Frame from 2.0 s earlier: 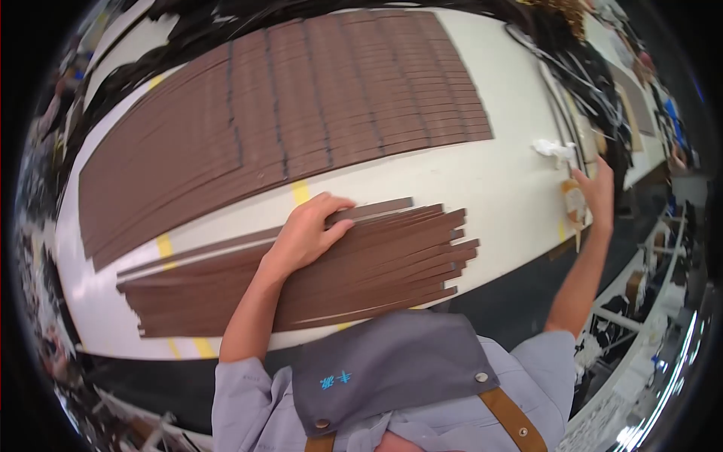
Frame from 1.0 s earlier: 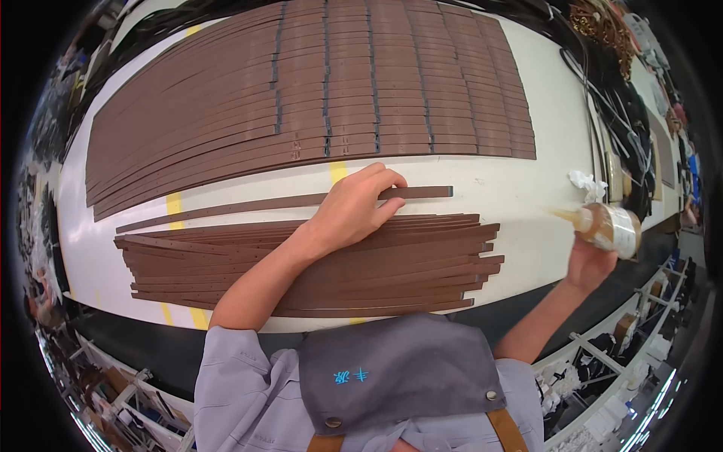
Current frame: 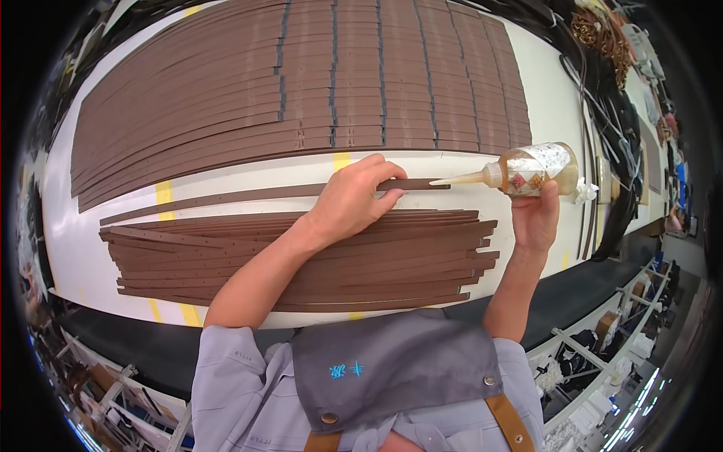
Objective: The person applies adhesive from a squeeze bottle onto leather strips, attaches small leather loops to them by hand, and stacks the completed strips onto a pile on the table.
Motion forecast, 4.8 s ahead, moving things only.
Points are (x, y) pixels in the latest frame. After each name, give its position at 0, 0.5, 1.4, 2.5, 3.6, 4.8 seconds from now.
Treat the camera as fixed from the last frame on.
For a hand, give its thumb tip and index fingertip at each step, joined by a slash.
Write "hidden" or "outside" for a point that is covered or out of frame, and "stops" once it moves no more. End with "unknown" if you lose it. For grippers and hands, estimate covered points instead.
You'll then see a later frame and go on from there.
glue squeeze bottle: (531, 171) (531, 171) (537, 180) (513, 172) (511, 178) (549, 182)
brown leather strip: (269, 193) (270, 193) (279, 205) (276, 197) (276, 196) (289, 194)
right hand: (556, 185)/(544, 152) (559, 183)/(543, 153) (558, 200)/(544, 158) (528, 186)/(524, 150) (525, 192)/(523, 156) (567, 198)/(557, 166)

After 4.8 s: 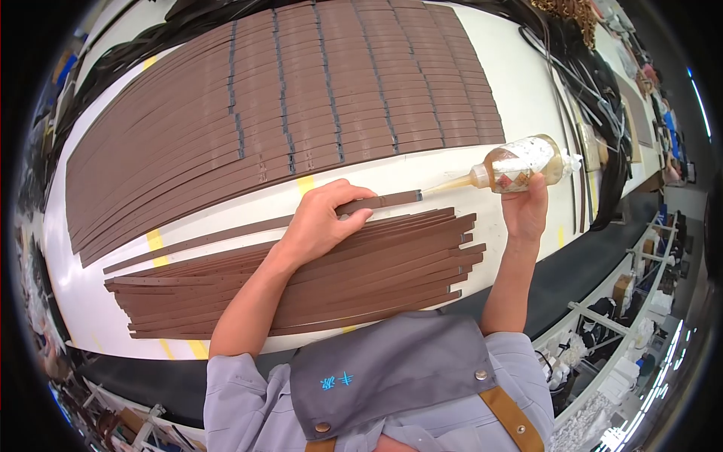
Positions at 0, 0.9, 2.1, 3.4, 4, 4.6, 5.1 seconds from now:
glue squeeze bottle: (517, 165) (512, 168) (533, 176) (545, 231) stops
brown leather strip: (258, 227) (258, 226) (253, 228) (194, 236) (146, 222) (148, 212) (148, 212)
left hand: (367, 212)/(370, 199) (368, 212)/(371, 199) (369, 216)/(373, 200) (211, 250)/(209, 227) (109, 240)/(103, 227) (131, 229)/(122, 220) (165, 202)/(158, 198)
right hand: (541, 178)/(527, 145) (536, 179)/(518, 146) (560, 176)/(538, 157) (382, 211)/(379, 200) (228, 170)/(227, 165) (247, 147)/(237, 139) (498, 164)/(499, 165)

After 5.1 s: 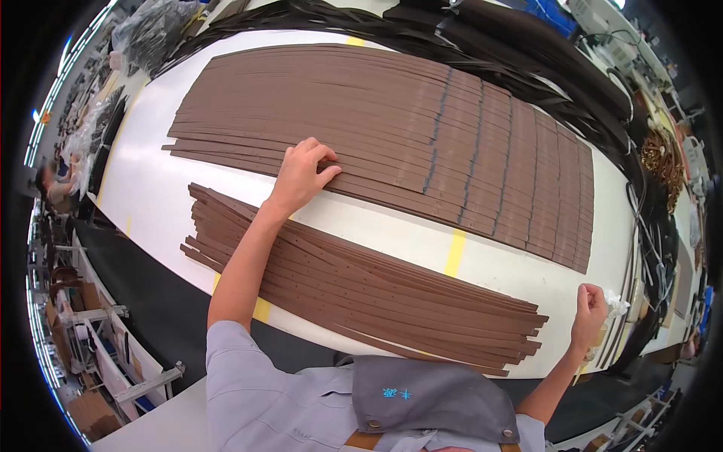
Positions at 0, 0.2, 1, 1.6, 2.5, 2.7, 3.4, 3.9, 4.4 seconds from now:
glue squeeze bottle: (592, 349) (598, 347) (617, 339) (612, 317) (613, 308) (610, 304) (593, 281) (580, 279) (579, 279)
brown leather strip: hidden hidden hidden (407, 306) (457, 287) (430, 274) (417, 263) stops
left hand: (336, 170)/(331, 162) (384, 211)/(379, 202) (491, 317)/(498, 308) (491, 320)/(496, 317) (524, 295)/(530, 282) (498, 287)/(503, 277) (490, 287)/(497, 278) stops
right hand: (582, 287)/(581, 288) (598, 313)/(604, 309) (618, 340)/(616, 331) (620, 332)/(617, 305) (625, 326)/(624, 297) (619, 321)/(619, 292) (603, 295)/(599, 268) (587, 291)/(586, 265) (583, 290)/(584, 265)

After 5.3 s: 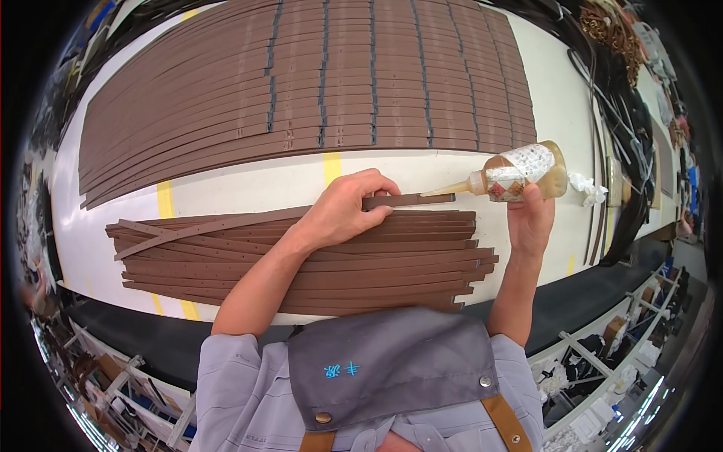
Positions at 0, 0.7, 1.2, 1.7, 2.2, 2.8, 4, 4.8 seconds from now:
glue squeeze bottle: (520, 174) (556, 184) (551, 184) (555, 188) (553, 189) (546, 194) (571, 248) (571, 248)
brown leather strip: (278, 215) (285, 212) (291, 212) (295, 212) (295, 211) (286, 213) (231, 242) (182, 210)
left hand: (389, 212)/(394, 196) (387, 212)/(396, 197) (387, 214)/(396, 198) (388, 213)/(396, 198) (388, 213)/(396, 198) (390, 214)/(397, 197) (402, 247)/(418, 224) (105, 245)/(104, 231)
right hand: (533, 187)/(528, 152) (571, 200)/(561, 166) (564, 199)/(550, 165) (565, 201)/(551, 168) (564, 201)/(551, 168) (562, 207)/(548, 176) (473, 249)/(479, 230) (376, 184)/(380, 171)

